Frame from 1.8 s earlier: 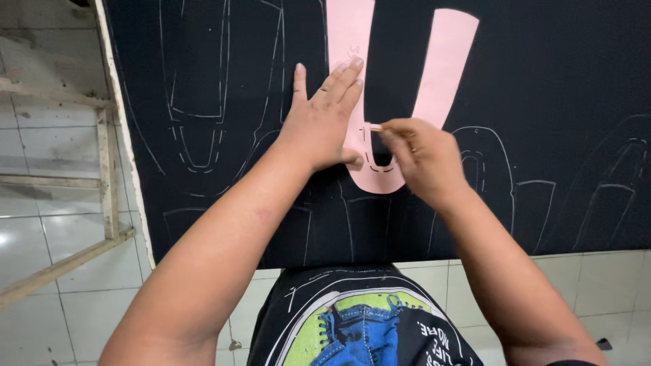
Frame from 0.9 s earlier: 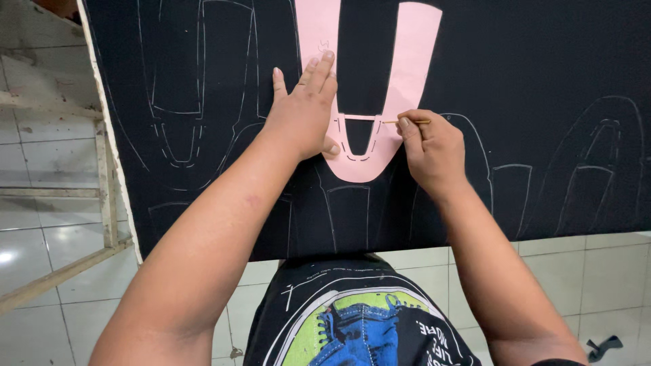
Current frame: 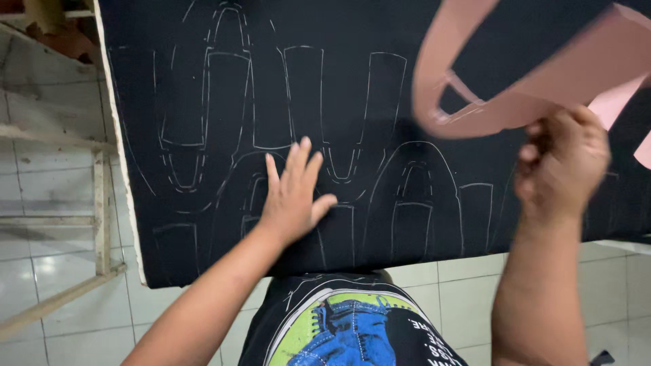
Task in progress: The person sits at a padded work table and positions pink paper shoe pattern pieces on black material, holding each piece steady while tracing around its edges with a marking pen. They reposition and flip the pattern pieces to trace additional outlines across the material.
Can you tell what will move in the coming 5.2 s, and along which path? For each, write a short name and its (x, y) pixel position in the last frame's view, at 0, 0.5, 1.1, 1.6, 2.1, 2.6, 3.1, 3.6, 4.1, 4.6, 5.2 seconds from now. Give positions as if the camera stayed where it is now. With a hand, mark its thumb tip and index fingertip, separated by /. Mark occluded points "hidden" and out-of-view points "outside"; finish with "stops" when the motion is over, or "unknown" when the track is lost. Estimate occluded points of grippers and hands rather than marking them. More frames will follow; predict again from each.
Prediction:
pink U-shaped paper shoe pattern: (478, 94) (475, 100) (416, 82) (379, 65) (382, 67) (384, 68) stops
thin gold marking pen: (451, 151) (511, 173) (468, 148) (440, 123) (444, 124) (449, 125) (450, 126) stops
left hand: (335, 205)/(317, 156) (317, 247)/(296, 201) (328, 198)/(317, 170) (329, 166)/(322, 140) (316, 164)/(319, 145) (312, 164)/(322, 149) (327, 164)/(323, 150) stops
right hand: (559, 106)/(559, 99) (494, 179)/(507, 163) (452, 155)/(453, 139) (424, 130)/(429, 114) (427, 133)/(430, 115) (430, 134)/(435, 116) (431, 136)/(437, 117) (432, 135)/(437, 119) (432, 136)/(440, 126) (433, 138)/(440, 133) (437, 133)/(442, 130)

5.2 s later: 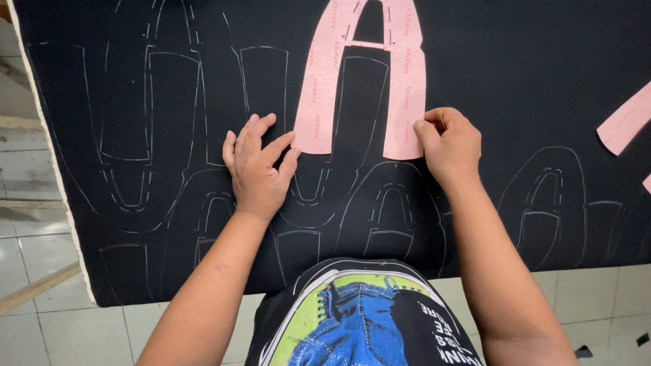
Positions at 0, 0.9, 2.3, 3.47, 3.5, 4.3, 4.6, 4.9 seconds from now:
thin gold marking pen: (441, 115) (442, 118) (436, 134) (435, 144) (435, 144) (442, 134) stops
left hand: (298, 153)/(293, 138) (298, 156)/(293, 141) (299, 156)/(290, 138) (294, 156)/(289, 139) (294, 155)/(289, 139) (310, 126)/(299, 90) (311, 131)/(301, 93) (312, 132)/(303, 96)
right hand: (421, 122)/(427, 119) (418, 123)/(424, 117) (419, 140)/(425, 124) (415, 164)/(421, 129) (415, 163)/(421, 129) (420, 155)/(425, 120) stops

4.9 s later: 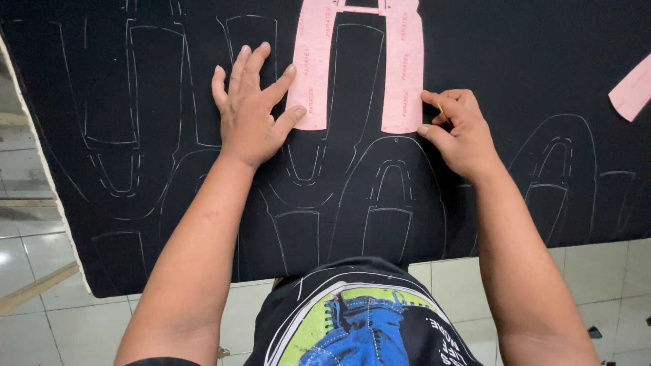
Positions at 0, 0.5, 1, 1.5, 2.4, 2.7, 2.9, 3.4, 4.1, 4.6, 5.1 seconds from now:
left hand: (304, 112)/(294, 74) (305, 110)/(294, 74) (306, 108)/(296, 70) (306, 108)/(295, 72) (307, 109)/(294, 73) (306, 110)/(296, 74) (307, 110)/(296, 73) (306, 109)/(297, 74) (279, 97)/(292, 76) (297, 105)/(293, 85) (300, 111)/(292, 86)

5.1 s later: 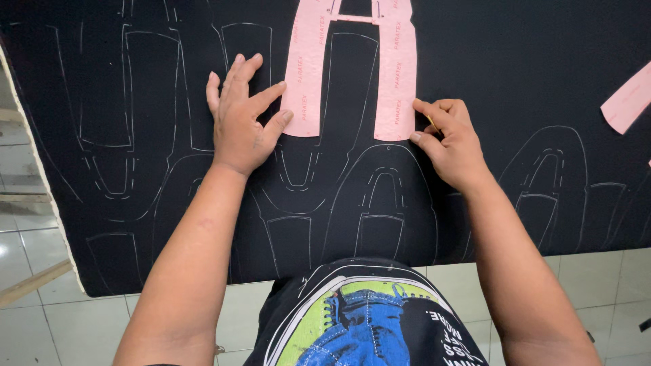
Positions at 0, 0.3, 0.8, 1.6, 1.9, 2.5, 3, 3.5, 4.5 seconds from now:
pink U-shaped paper shoe pattern: (355, 18) (355, 19) (357, 20) (356, 18) (356, 17) (354, 15) (357, 14) (365, 8) (371, 13)
thin gold marking pen: (431, 121) (432, 122) (439, 122) (438, 123) (436, 124) (432, 118) (430, 70) (286, 114) outside
left hand: (291, 115)/(283, 91) (290, 115)/(287, 94) (292, 117)/(289, 94) (273, 102)/(285, 87) (288, 112)/(283, 89) (294, 114)/(297, 93) (403, 126)/(371, 65) (388, 106)/(354, 62) (411, 126)/(375, 58)
right hand: (414, 136)/(416, 105) (415, 136)/(417, 104) (418, 138)/(420, 104) (416, 137)/(417, 105) (416, 137)/(417, 104) (414, 134)/(415, 102) (420, 74)/(413, 77) (283, 105)/(286, 108) outside

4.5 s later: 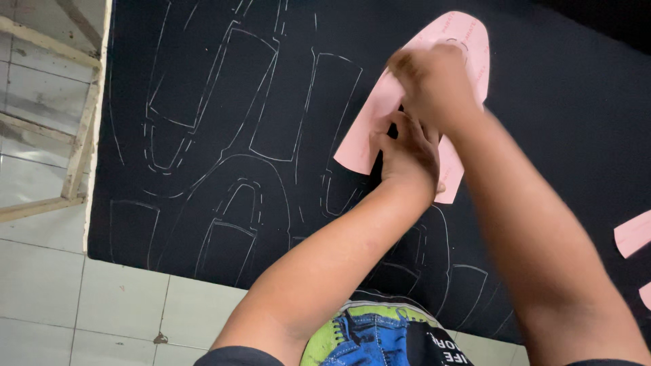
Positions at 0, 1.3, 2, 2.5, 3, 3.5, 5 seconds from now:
pink U-shaped paper shoe pattern: (432, 86) (437, 85) (433, 80) (432, 74) stops
thin gold marking pen: (393, 64) (498, 26) (469, 182) (470, 210) (449, 209) (433, 207) (461, 107)
left hand: (435, 188)/(422, 122) (433, 198)/(455, 115) (435, 195)/(454, 114) (429, 181)/(453, 108) (427, 181)/(452, 108) (423, 174)/(442, 102) (381, 128)/(388, 87)
right hand: (385, 60)/(381, 58) (504, 5)/(499, 9) (475, 184)/(474, 179) (466, 212)/(466, 204) (449, 216)/(449, 209) (428, 211)/(430, 203) (460, 107)/(462, 106)

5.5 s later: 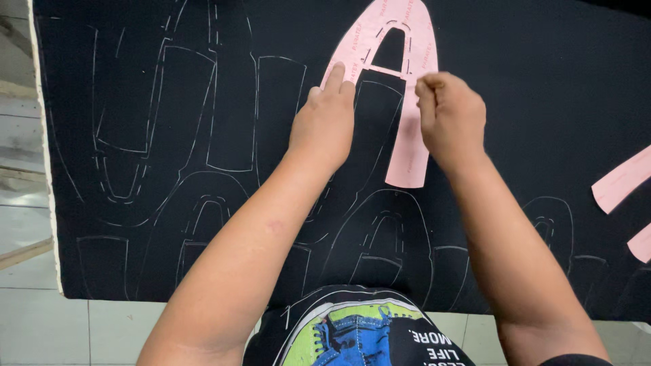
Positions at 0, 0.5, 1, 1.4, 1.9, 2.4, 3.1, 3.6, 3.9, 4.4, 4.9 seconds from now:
thin gold marking pen: (423, 83) (423, 76) (423, 71) (424, 43) (422, 16) (392, 46) (386, 64) (375, 64) (371, 71) (351, 151) (350, 174)
left hand: (340, 117)/(345, 91) (331, 120)/(346, 85) (331, 117)/(344, 86) (335, 118)/(345, 88) (338, 117)/(347, 91) (338, 113)/(349, 89) (336, 114)/(349, 89) (335, 115)/(350, 91) (322, 115)/(351, 78) (321, 122)/(353, 77) (323, 124)/(354, 76)
right hand: (417, 86)/(420, 85) (419, 73)/(418, 74) (416, 66)/(416, 67) (411, 34)/(416, 38) (408, 1)/(406, 2) (387, 37)/(385, 40) (386, 60)/(386, 60) (378, 64)/(378, 62) (371, 73)/(373, 70) (355, 161)/(350, 153) (353, 182)/(350, 174)

